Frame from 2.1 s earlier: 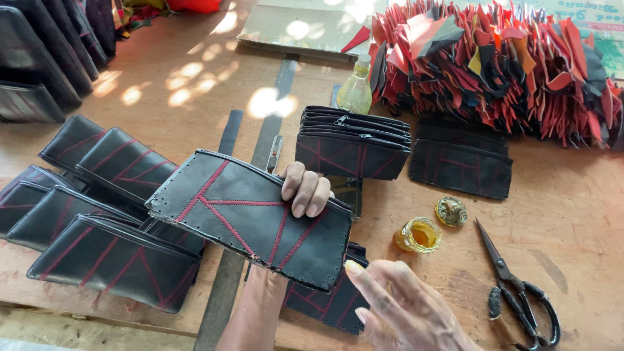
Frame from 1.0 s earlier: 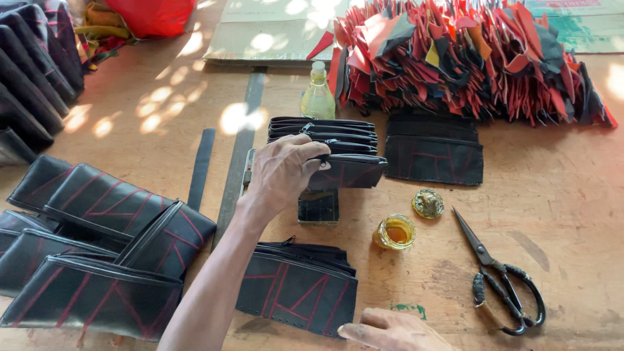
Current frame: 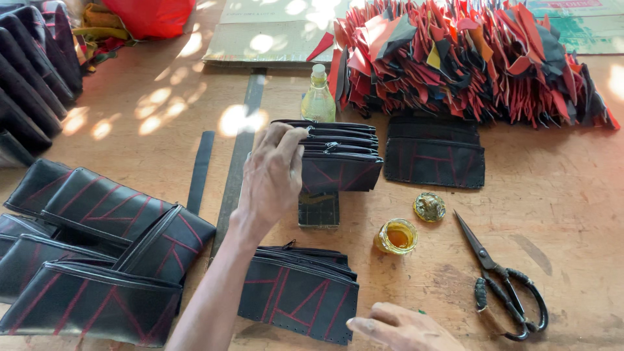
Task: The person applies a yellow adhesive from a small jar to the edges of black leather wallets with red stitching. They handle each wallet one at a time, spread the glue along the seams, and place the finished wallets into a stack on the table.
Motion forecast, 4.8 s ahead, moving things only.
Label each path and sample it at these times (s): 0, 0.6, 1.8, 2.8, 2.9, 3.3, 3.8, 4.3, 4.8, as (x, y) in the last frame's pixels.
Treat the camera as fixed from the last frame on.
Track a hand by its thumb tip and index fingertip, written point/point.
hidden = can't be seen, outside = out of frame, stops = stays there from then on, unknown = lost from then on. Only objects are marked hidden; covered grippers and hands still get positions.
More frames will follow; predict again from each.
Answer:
black leather wallet with red stitching: (293, 297) (287, 307) (312, 301) (329, 262) (330, 263) (310, 279) (134, 250) (247, 241) (261, 239)
left hand: (302, 146)/(306, 134) (324, 335)/(332, 283) (315, 279)/(311, 250) (310, 271)/(312, 251) (311, 274)/(314, 253) (309, 270)/(303, 242) (150, 284)/(178, 243) (281, 273)/(267, 239) (296, 267)/(278, 235)
right hand: (378, 346)/(353, 321) (399, 268)/(390, 232) (363, 336)/(359, 251) (359, 345)/(360, 237) (389, 350)/(353, 243) (449, 343)/(414, 217) (417, 275)/(398, 236) (422, 269)/(409, 233) (368, 321)/(373, 233)

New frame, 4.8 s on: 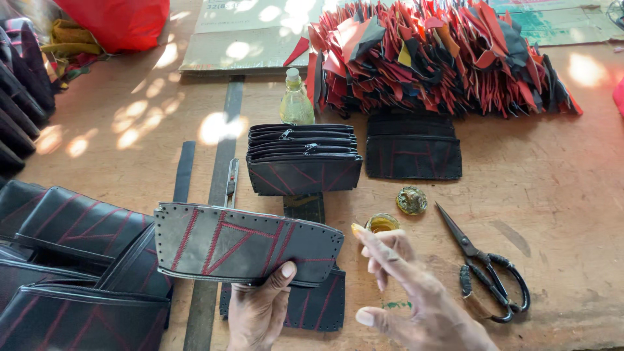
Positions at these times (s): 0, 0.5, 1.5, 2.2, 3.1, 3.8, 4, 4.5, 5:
black leather wallet with red stitching: (247, 245) (251, 240) (248, 282) (220, 282) (198, 234) (143, 275) (189, 257) (290, 299) (297, 309)
left hand: (286, 270)/(266, 241) (291, 266)/(270, 238) (293, 261)/(287, 244) (274, 264)/(264, 251) (252, 251)/(224, 234) (161, 270)/(184, 246) (162, 256)/(185, 232) (283, 286)/(307, 261) (295, 297)/(325, 271)
right hand: (359, 317)/(359, 230) (360, 295)/(352, 229) (371, 304)/(341, 221) (354, 299)/(336, 214) (543, 312)/(492, 187) (401, 268)/(384, 238) (416, 263)/(395, 220) (430, 277)/(443, 222) (345, 323)/(328, 251)

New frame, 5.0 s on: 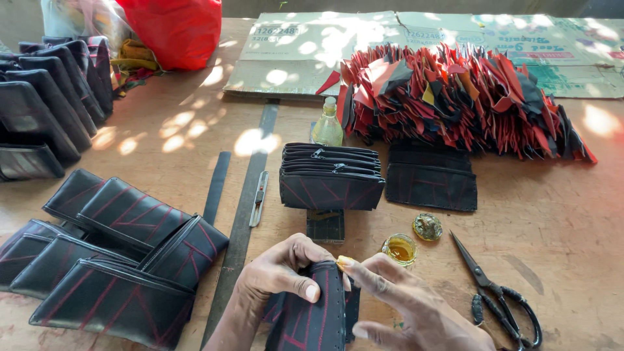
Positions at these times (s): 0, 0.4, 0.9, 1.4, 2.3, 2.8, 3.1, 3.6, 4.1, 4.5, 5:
black leather wallet with red stitching: (312, 314) (305, 313) (304, 312) (302, 309) (280, 280) (304, 285) (303, 282) (303, 292) (306, 304) stops
left hand: (312, 301)/(340, 282) (310, 300)/(340, 279) (306, 301)/(337, 281) (306, 295)/(332, 277) (270, 265)/(293, 244) (302, 267)/(325, 251) (309, 265)/(331, 246) (312, 274)/(336, 256) (339, 289)/(351, 283) stops
right hand: (356, 334)/(346, 262) (363, 320)/(344, 298) (375, 302)/(357, 286) (361, 319)/(357, 255) (421, 283)/(404, 250) (400, 287)/(410, 237) (358, 349)/(337, 306) (367, 328)/(352, 297) (385, 298)/(368, 263) (420, 285)/(374, 265) (416, 284)/(379, 273)

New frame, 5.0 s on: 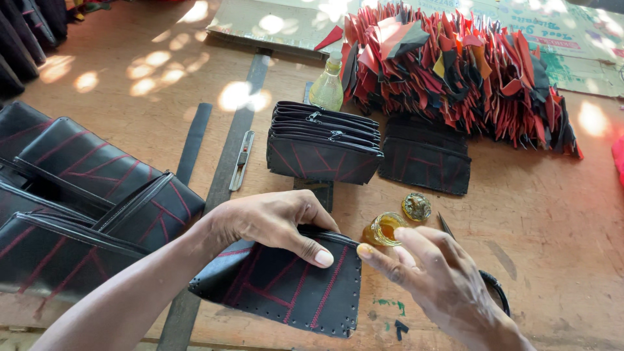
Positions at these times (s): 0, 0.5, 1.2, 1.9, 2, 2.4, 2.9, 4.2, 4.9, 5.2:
black leather wallet with red stitching: (283, 277) (282, 272) (277, 255) (277, 246) (278, 248) (272, 241) (266, 223) (275, 229) (272, 215) (272, 213)
left hand: (328, 267)/(339, 258) (327, 264)/(335, 251) (326, 247)/(333, 234) (323, 239)/(327, 232) (325, 241)/(328, 235) (314, 233)/(312, 226) (281, 274)/(317, 230) (298, 293)/(330, 248) (298, 266)/(328, 227) (303, 265)/(330, 228)
right hand: (398, 264)/(365, 252) (393, 297)/(360, 277) (394, 298)/(356, 270) (379, 297)/(363, 240) (376, 292)/(355, 237) (388, 311)/(347, 293) (391, 259)/(377, 228) (362, 312)/(364, 232) (359, 312)/(348, 273) (373, 301)/(349, 269)

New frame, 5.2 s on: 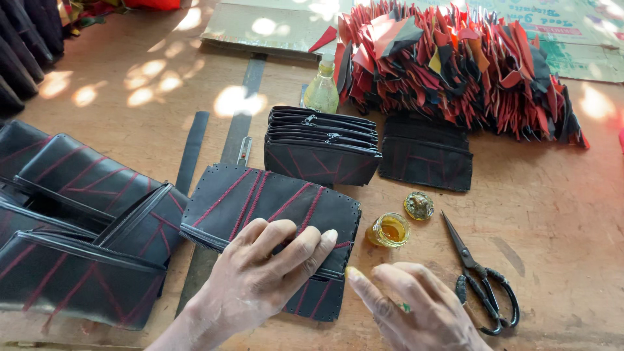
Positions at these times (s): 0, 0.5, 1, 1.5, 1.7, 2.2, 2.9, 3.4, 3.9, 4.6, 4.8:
black leather wallet with red stitching: (271, 219) (271, 217) (210, 214) (282, 268) (296, 274) (306, 278) (308, 280) (308, 279) (314, 282) (302, 275) (303, 277)
left hand: (305, 271)/(330, 233) (301, 270)/(328, 232) (185, 219)/(179, 187) (261, 253)/(278, 218) (290, 282)/(298, 236) (294, 289)/(316, 250) (296, 294)/(317, 252) (299, 290)/(315, 244) (309, 296)/(306, 242) (291, 290)/(307, 242) (292, 294)/(311, 245)
right hand: (378, 303)/(352, 273) (378, 311)/(347, 289) (397, 271)/(391, 227) (395, 266)/(381, 232) (417, 276)/(402, 229) (386, 309)/(404, 214) (352, 314)/(366, 217) (360, 315)/(358, 256) (370, 320)/(355, 254) (353, 290)/(342, 261) (349, 270)/(350, 234)

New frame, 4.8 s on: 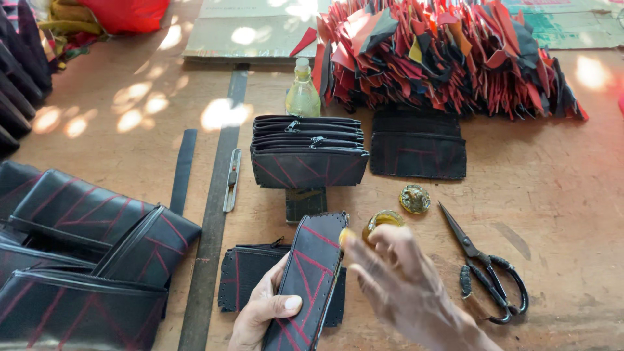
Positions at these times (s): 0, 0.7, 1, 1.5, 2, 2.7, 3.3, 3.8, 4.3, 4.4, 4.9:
black leather wallet with red stitching: (307, 283) (295, 271) (292, 268) (291, 270) (302, 265) (305, 265) (299, 238) (295, 235) (300, 245) (303, 252) (308, 273)
left hand: (296, 302)/(313, 249) (288, 275)/(304, 235) (284, 277)/(294, 235) (284, 281)/(295, 245) (298, 283)/(306, 238) (301, 283)/(309, 237) (298, 254)/(301, 219) (296, 251)/(298, 216) (296, 260)/(298, 217) (298, 266)/(304, 223) (301, 306)/(295, 226)
right hand: (351, 271)/(346, 236) (340, 342)/(321, 307) (404, 270)/(393, 222) (414, 262)/(395, 222) (389, 316)/(400, 228) (354, 317)/(338, 237) (364, 306)/(326, 281) (362, 312)/(334, 282) (357, 309)/(317, 302) (366, 286)/(328, 268) (385, 239)/(369, 202)

